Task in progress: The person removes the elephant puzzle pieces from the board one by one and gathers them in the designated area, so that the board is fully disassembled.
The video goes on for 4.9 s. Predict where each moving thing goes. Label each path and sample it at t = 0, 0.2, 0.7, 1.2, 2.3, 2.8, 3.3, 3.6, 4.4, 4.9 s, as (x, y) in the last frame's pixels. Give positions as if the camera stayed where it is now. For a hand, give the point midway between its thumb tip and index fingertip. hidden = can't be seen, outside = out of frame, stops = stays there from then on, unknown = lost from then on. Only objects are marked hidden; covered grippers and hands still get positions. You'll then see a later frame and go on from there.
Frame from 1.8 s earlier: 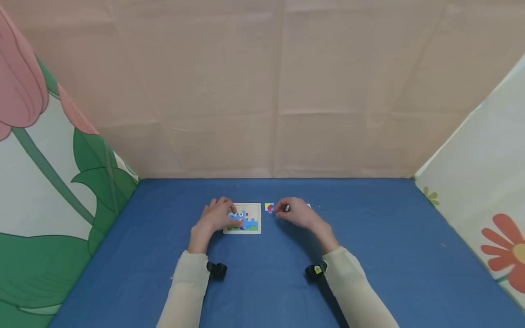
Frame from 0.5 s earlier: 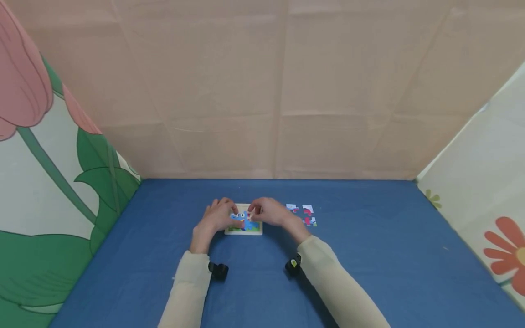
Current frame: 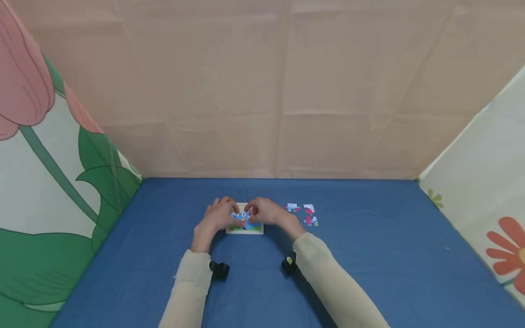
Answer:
blue puzzle piece with elephant eye: (244, 216) (245, 216) (245, 216) (245, 215) (261, 215) (269, 216) (275, 218) (279, 219) (292, 219) (294, 220)
right hand: (256, 216) (256, 216) (256, 215) (256, 208) (273, 209) (280, 210) (287, 214) (291, 214) (304, 214) (307, 214)

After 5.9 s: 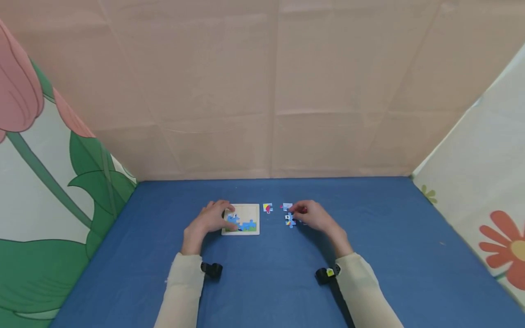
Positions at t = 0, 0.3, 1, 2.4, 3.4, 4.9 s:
right hand: (302, 214) (301, 213) (287, 216) (257, 214) (245, 216) (248, 212)

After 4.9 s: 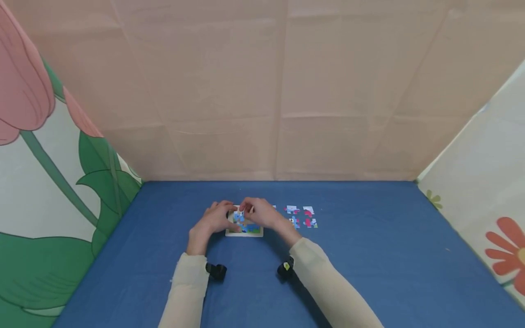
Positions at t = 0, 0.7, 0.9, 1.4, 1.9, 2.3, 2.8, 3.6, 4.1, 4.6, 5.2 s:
blue puzzle piece with elephant trunk: (238, 217) (251, 216) (256, 216) (266, 217) (272, 220) (274, 222) stops
right hand: (251, 213) (264, 213) (269, 213) (279, 215) (285, 218) (287, 219) (288, 219) (285, 219) (278, 221) (268, 223) (265, 228)

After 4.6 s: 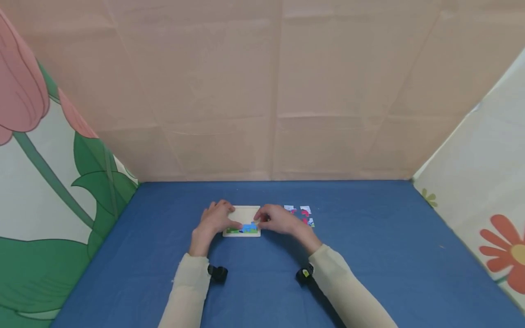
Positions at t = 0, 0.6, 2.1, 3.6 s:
blue and green corner puzzle piece: (253, 228) (253, 228) (260, 227) (280, 229)
right hand: (266, 223) (263, 228) (270, 222) (291, 224)

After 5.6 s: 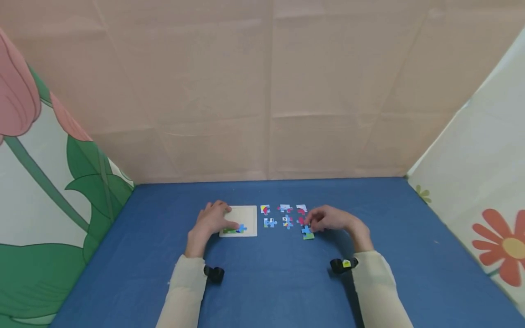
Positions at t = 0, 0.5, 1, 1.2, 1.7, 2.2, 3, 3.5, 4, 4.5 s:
right hand: (316, 228) (318, 228) (318, 228) (318, 228) (309, 223) (290, 223) (272, 225) (262, 223) (255, 221) (252, 223)

